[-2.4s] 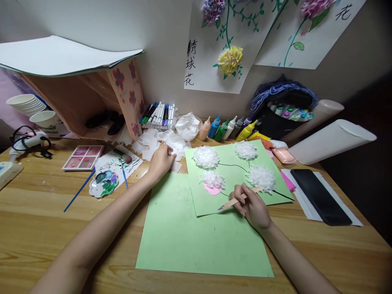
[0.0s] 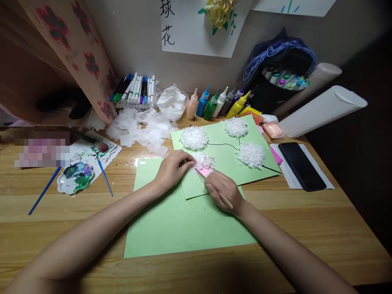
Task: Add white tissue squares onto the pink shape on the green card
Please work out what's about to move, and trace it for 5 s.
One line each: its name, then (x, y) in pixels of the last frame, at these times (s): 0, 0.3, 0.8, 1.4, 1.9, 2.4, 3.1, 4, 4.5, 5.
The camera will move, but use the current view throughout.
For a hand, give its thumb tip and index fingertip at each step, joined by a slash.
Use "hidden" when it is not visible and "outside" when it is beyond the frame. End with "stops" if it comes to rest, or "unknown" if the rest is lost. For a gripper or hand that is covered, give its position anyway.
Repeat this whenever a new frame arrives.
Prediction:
pointed wooden craft stick: (216, 189) (219, 189) (221, 189) (221, 181) (216, 185) (216, 182) (220, 162) (226, 163) (212, 187) (211, 187)
white tissue square: (197, 170) (192, 171) (194, 173) (199, 162) (200, 162) hidden hidden hidden hidden hidden
white tissue square: hidden hidden hidden hidden hidden hidden hidden hidden (161, 151) (168, 144)
left hand: (194, 162)/(194, 164) (191, 165)/(192, 168) (196, 167)/(196, 169) (197, 166)/(196, 168) (196, 160)/(196, 161) (190, 149)/(191, 156) (189, 149)/(189, 158) (189, 149)/(189, 159) (159, 146)/(162, 145) (170, 140)/(168, 142)
right hand: (209, 185)/(205, 192) (213, 183)/(209, 192) (215, 185)/(211, 194) (217, 177)/(211, 184) (213, 183)/(208, 189) (211, 177)/(208, 185) (216, 151)/(213, 168) (220, 152)/(216, 170) (209, 173)/(212, 190) (212, 171)/(213, 189)

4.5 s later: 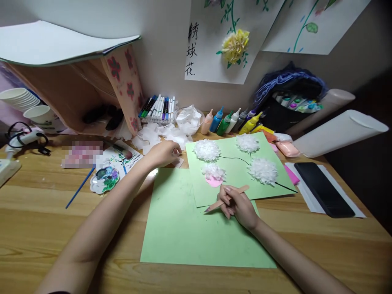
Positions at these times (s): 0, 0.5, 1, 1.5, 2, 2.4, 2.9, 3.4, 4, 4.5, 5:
pointed wooden craft stick: (227, 199) (226, 199) (266, 198) (250, 185) (264, 184) (254, 174) (254, 179) (247, 181) (246, 170) (254, 189) (254, 189)
white tissue square: (178, 161) (186, 155) (221, 191) (227, 198) (233, 189) (237, 176) (237, 180) (234, 185) (230, 177) (226, 178) (226, 179)
left hand: (177, 157)/(179, 155) (189, 152)/(186, 154) (219, 187)/(217, 189) (225, 193)/(222, 196) (229, 186)/(229, 187) (234, 179)/(233, 176) (235, 179)/(236, 175) (223, 174)/(224, 172) (220, 170)/(222, 169) (220, 170)/(221, 169) (224, 172)/(226, 171)
right hand: (223, 185)/(227, 203) (227, 184)/(228, 201) (266, 188)/(254, 203) (246, 177)/(239, 189) (265, 175)/(250, 185) (243, 177)/(247, 175) (241, 182)/(251, 181) (244, 184)/(243, 185) (240, 174)/(240, 176) (256, 176)/(247, 193) (257, 176)/(249, 193)

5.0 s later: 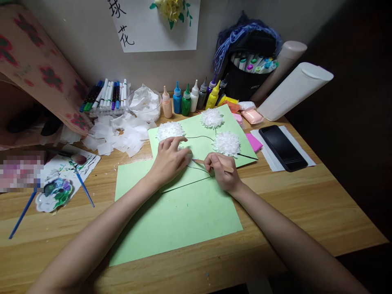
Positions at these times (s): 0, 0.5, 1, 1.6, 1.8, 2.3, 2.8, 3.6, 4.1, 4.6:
pointed wooden craft stick: (212, 167) (214, 167) (211, 163) (209, 162) (208, 161) (189, 145) (189, 142) (207, 166) (201, 163) (196, 153)
left hand: (188, 156)/(191, 155) (191, 156)/(191, 155) (191, 155)/(188, 153) (156, 155)/(158, 149) stops
right hand: (212, 155)/(210, 173) (212, 156)/(210, 172) (210, 153)/(204, 169) (208, 153)/(201, 168) (205, 152)/(200, 168) (178, 131)/(189, 151) (178, 127)/(188, 147) (206, 155)/(204, 174) (199, 155)/(200, 172) (191, 138)/(196, 159)

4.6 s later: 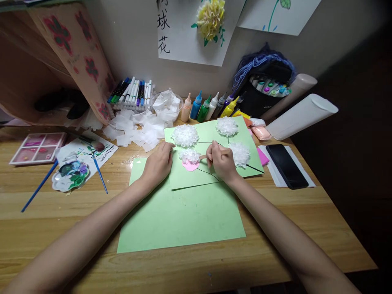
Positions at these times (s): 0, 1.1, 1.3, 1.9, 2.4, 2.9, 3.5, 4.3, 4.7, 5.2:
pointed wooden craft stick: (213, 156) (238, 175) (238, 176) (231, 182) (217, 176) (213, 163) (226, 170) (214, 161) (206, 147) (226, 166)
white tissue square: hidden hidden (141, 137) (200, 167) (199, 164) hidden hidden hidden hidden hidden
left hand: (170, 153)/(174, 148) (146, 140)/(147, 141) (145, 133)/(147, 133) (194, 165)/(197, 166) (195, 158)/(194, 159) (178, 149)/(181, 152) (178, 150)/(181, 153) (179, 150)/(181, 153) (178, 150)/(181, 153) (164, 138)/(165, 139)
right hand: (212, 141)/(211, 162) (243, 165)/(231, 181) (243, 164)/(231, 181) (235, 174)/(223, 189) (216, 169)/(211, 181) (211, 151)/(209, 168) (230, 159)/(219, 176) (213, 147)/(207, 165) (199, 133)/(202, 155) (233, 152)/(224, 171)

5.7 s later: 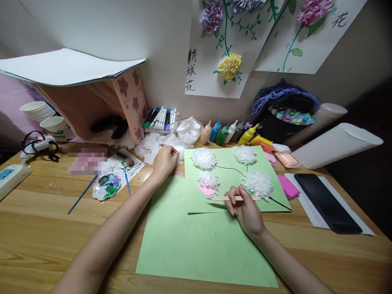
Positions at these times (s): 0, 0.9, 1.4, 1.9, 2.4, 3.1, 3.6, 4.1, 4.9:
pointed wooden craft stick: (234, 198) (274, 202) (256, 208) (242, 198) (237, 190) (246, 193) (238, 200) (239, 201) (287, 228)
white tissue square: (180, 154) (233, 187) (224, 191) (219, 184) hidden hidden hidden hidden hidden
white tissue square: hidden hidden hidden hidden hidden hidden (183, 147) (183, 155) (233, 202)
left hand: (177, 152)/(176, 155) (226, 188)/(224, 190) (220, 183)/(218, 185) (200, 167)/(200, 171) (190, 174)/(192, 179) (190, 172)/(191, 177) (184, 149)/(182, 146) (187, 146)/(186, 149) (229, 193)/(228, 195)
right hand: (242, 184)/(234, 204) (287, 192)/(268, 208) (258, 199)/(248, 216) (242, 191)/(233, 204) (234, 180)/(232, 197) (253, 176)/(246, 198) (248, 184)/(239, 206) (249, 184)/(240, 206) (299, 216)/(276, 235)

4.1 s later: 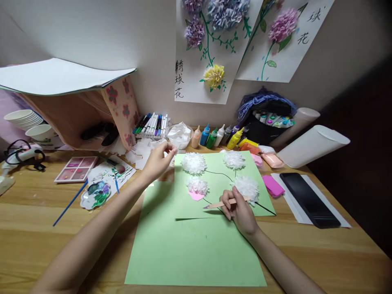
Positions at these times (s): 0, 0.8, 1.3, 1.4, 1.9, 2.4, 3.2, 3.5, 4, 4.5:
pointed wooden craft stick: (227, 203) (268, 226) (234, 202) (234, 202) (230, 199) (224, 187) (231, 190) (233, 192) (226, 187) (225, 181)
white tissue square: (172, 160) (221, 204) (211, 190) (210, 190) (209, 193) (208, 190) hidden hidden hidden hidden
left hand: (176, 151)/(176, 154) (217, 195)/(216, 198) (186, 180)/(188, 177) (181, 181)/(183, 178) (181, 182)/(184, 181) stops
right hand: (236, 186)/(228, 208) (277, 213)/(260, 234) (236, 192)/(228, 207) (235, 191)/(227, 206) (231, 189)/(223, 204) (220, 176)/(221, 195) (229, 178)/(224, 196) (232, 178)/(227, 197) (223, 174)/(221, 194) (222, 168)/(224, 189)

